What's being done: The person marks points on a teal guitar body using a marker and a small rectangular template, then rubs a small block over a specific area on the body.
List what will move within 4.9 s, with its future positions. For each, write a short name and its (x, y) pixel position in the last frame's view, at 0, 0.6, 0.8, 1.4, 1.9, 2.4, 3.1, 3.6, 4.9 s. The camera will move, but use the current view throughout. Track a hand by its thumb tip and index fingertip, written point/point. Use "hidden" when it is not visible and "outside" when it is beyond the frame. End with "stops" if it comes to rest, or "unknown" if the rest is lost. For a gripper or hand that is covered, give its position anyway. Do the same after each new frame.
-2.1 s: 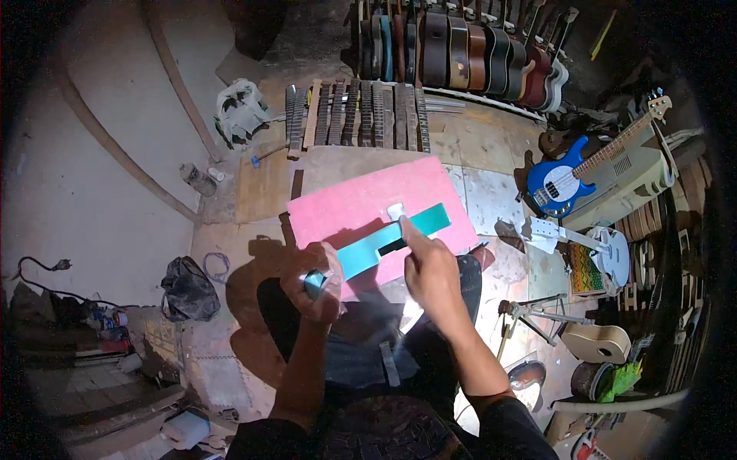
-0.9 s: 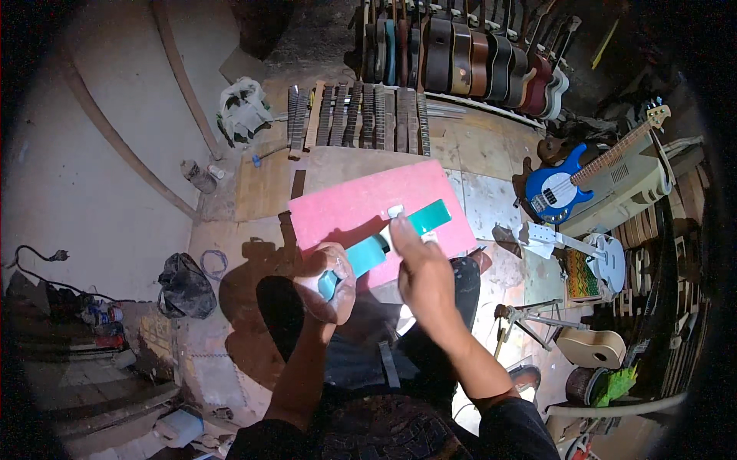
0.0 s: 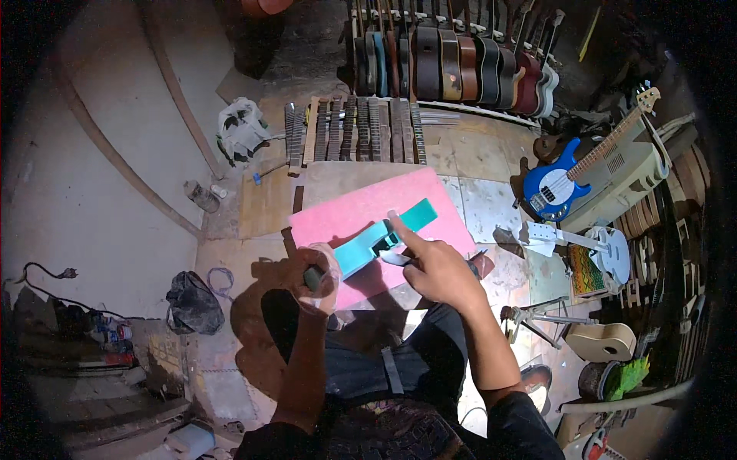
teal guitar body: (371, 245) (362, 231) (358, 220) (350, 219) (353, 220) (350, 226) (360, 238) (356, 237) (354, 238)
small folded sandpaper piece: (395, 259) (361, 327) (377, 303) (380, 304) (379, 304) (379, 303) (374, 298) (378, 308) hidden
left hand: (319, 262)/(314, 260) (316, 233)/(309, 228) (326, 203)/(292, 202) (268, 168)/(281, 173) (306, 190)/(270, 181) (273, 192)/(281, 185) (281, 217)/(304, 229) (294, 209)/(285, 220) (273, 190)/(264, 196)
right hand: (411, 271)/(394, 220) (378, 330)/(349, 313) (388, 312)/(371, 295) (382, 311)/(378, 310) (383, 311)/(379, 309) (384, 311)/(378, 308) (378, 312)/(366, 296) (383, 323)/(374, 307) (454, 395)/(455, 368)

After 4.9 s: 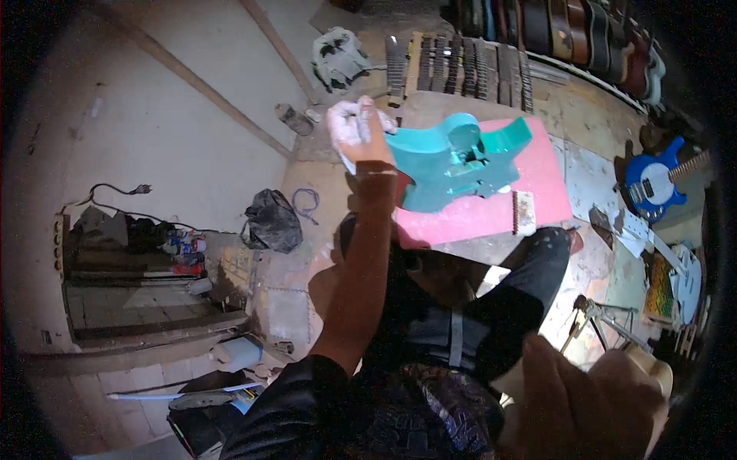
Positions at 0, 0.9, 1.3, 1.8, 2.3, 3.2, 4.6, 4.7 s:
teal guitar body: (451, 163) (468, 168) (458, 177) (459, 181) (457, 178) (465, 175) stops
small folded sandpaper piece: hidden (488, 169) (480, 160) (491, 169) (487, 183) (495, 177) (509, 171) (517, 169)
left hand: (366, 99)/(355, 105) (472, 162)/(451, 135) (470, 178)/(454, 161) (469, 180)/(455, 160) (463, 178)/(453, 160) (466, 178)/(457, 158) (474, 167)/(469, 151) (474, 166)/(469, 151)
right hand: (521, 377)/(536, 341) (488, 204)/(490, 168) (467, 204)/(480, 160) (489, 206)/(489, 170) (490, 217)/(486, 180) (500, 212)/(494, 178) (520, 210)/(512, 172) (529, 207)/(519, 171)

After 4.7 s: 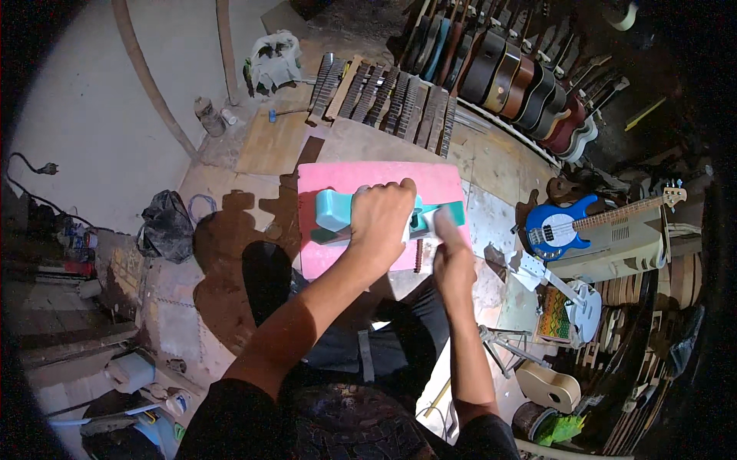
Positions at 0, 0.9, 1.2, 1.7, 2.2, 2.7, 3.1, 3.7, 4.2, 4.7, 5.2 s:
small folded sandpaper piece: (435, 219) (442, 217) (444, 216) (431, 222) (449, 210) (445, 218) (456, 205) (446, 208) (429, 214) (458, 204) (423, 215)
right hand: (440, 253)/(436, 221) (443, 258)/(437, 222) (443, 257)/(440, 223) (440, 258)/(434, 223) (451, 251)/(447, 216) (453, 249)/(447, 216) (460, 241)/(455, 209) (452, 242)/(444, 209) (436, 249)/(429, 212) (458, 242)/(452, 208) (424, 249)/(422, 214)

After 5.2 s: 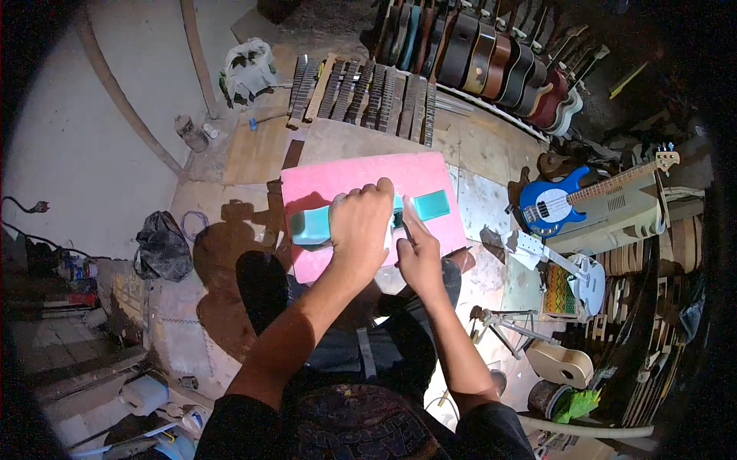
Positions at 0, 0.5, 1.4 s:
small folded sandpaper piece: (407, 207) (428, 199) (431, 199)
right hand: (412, 241)/(406, 206) (427, 241)/(420, 203) (423, 241)/(422, 201)

